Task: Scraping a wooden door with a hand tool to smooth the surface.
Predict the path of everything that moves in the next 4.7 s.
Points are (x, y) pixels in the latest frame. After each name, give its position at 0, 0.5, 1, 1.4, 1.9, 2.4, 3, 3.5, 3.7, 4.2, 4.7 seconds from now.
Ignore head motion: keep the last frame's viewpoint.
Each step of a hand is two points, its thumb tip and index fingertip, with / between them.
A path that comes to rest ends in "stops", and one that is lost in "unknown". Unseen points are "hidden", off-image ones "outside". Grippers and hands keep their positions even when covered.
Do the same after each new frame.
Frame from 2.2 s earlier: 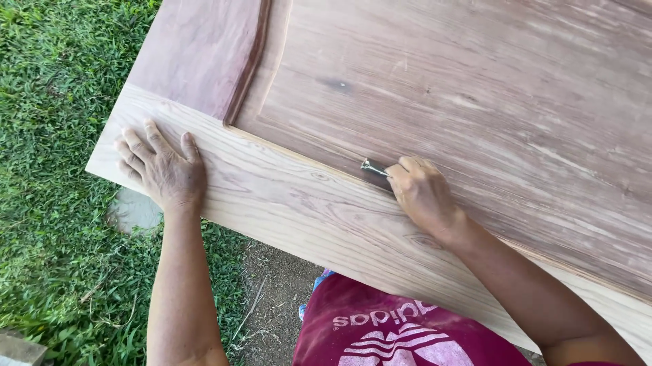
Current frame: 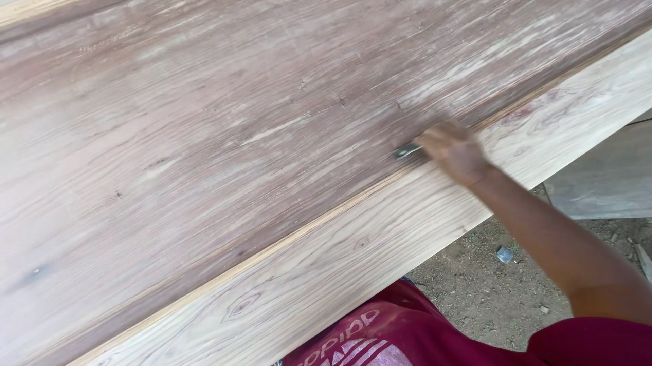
small dark hand scraper: (410, 150) (404, 151) (252, 248) (333, 207) (138, 322) (136, 324) (74, 351) (97, 335) (81, 342) (128, 319) outside
right hand: (432, 139)/(422, 133) (420, 146)/(415, 143) (273, 225)/(282, 232) (341, 207)/(334, 203) (150, 310)/(158, 308) (147, 307)/(160, 313) (89, 338)/(92, 340) (101, 326)/(110, 328) (88, 329)/(99, 332) (133, 316)/(140, 317) (31, 365)/outside

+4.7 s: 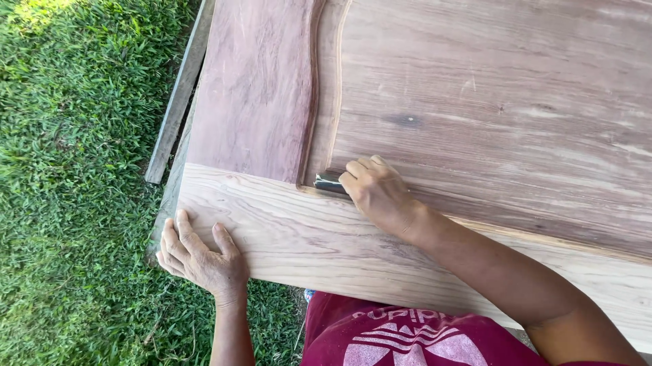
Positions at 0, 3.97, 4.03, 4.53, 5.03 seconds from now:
small dark hand scraper: (332, 183) (551, 222) (583, 228) outside outside
left hand: (218, 224)/(179, 211) (546, 214)/(538, 223) (576, 222)/(571, 229) outside (647, 246)/(645, 241)
right hand: (356, 177)/(360, 190) outside outside outside outside

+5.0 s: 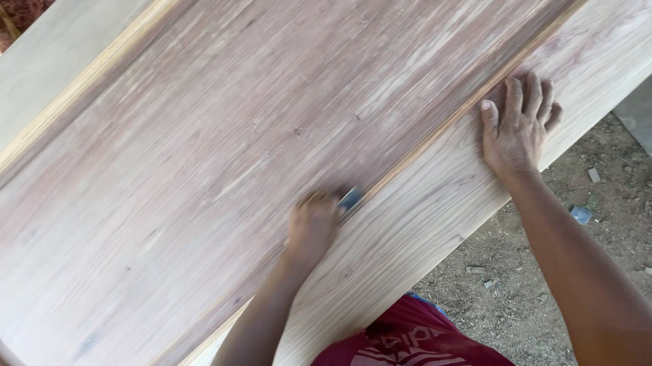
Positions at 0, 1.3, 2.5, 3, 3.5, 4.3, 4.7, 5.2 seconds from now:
small dark hand scraper: (347, 201) (294, 249) (205, 322) outside outside (280, 273) outside (232, 319)
left hand: (337, 212)/(333, 210) (283, 254)/(286, 250) (198, 334)/(200, 327) outside outside (265, 282)/(268, 274) outside (214, 323)/(221, 323)

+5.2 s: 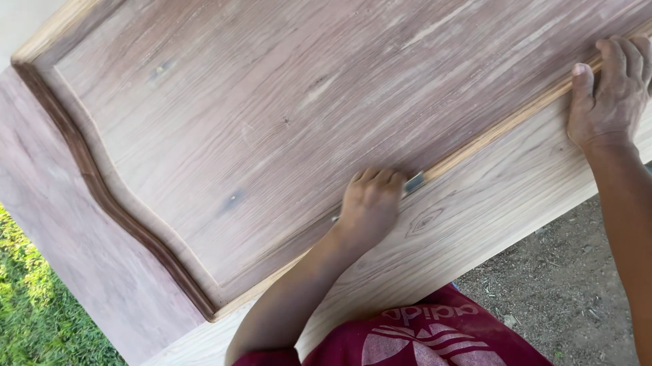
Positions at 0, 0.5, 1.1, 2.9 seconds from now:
small dark hand scraper: (410, 185) (339, 233) (505, 116) (336, 218)
left hand: (385, 189)/(392, 190) (325, 239)/(322, 242) (483, 124)/(489, 121) (333, 219)/(330, 218)
right hand: (578, 65)/(604, 44) (594, 66)/(608, 36) outside unknown

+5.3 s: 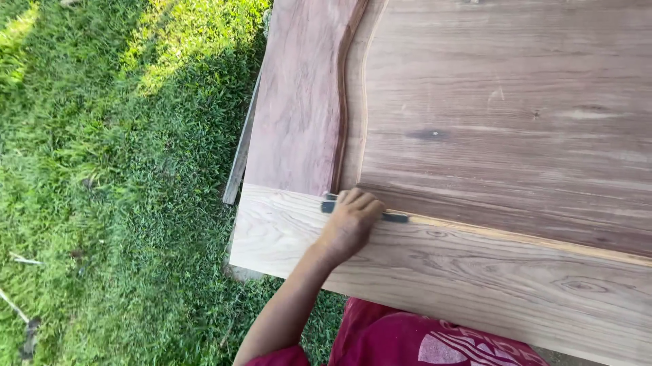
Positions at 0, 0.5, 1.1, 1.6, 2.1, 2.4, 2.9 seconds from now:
small dark hand scraper: (385, 216) (348, 198) (413, 212) (397, 198) (595, 216) outside outside
left hand: (372, 221)/(384, 214) (331, 201)/(344, 194) (397, 209)/(409, 204) (379, 200)/(387, 196) (574, 212)/(577, 215) outside outside

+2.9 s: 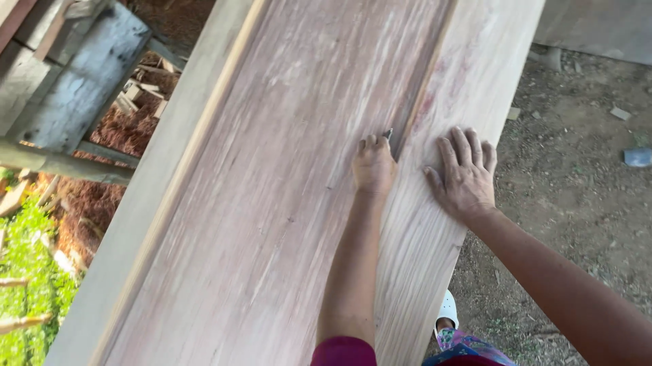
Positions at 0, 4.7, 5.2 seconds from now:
right hand: (426, 170)/(444, 138) outside outside

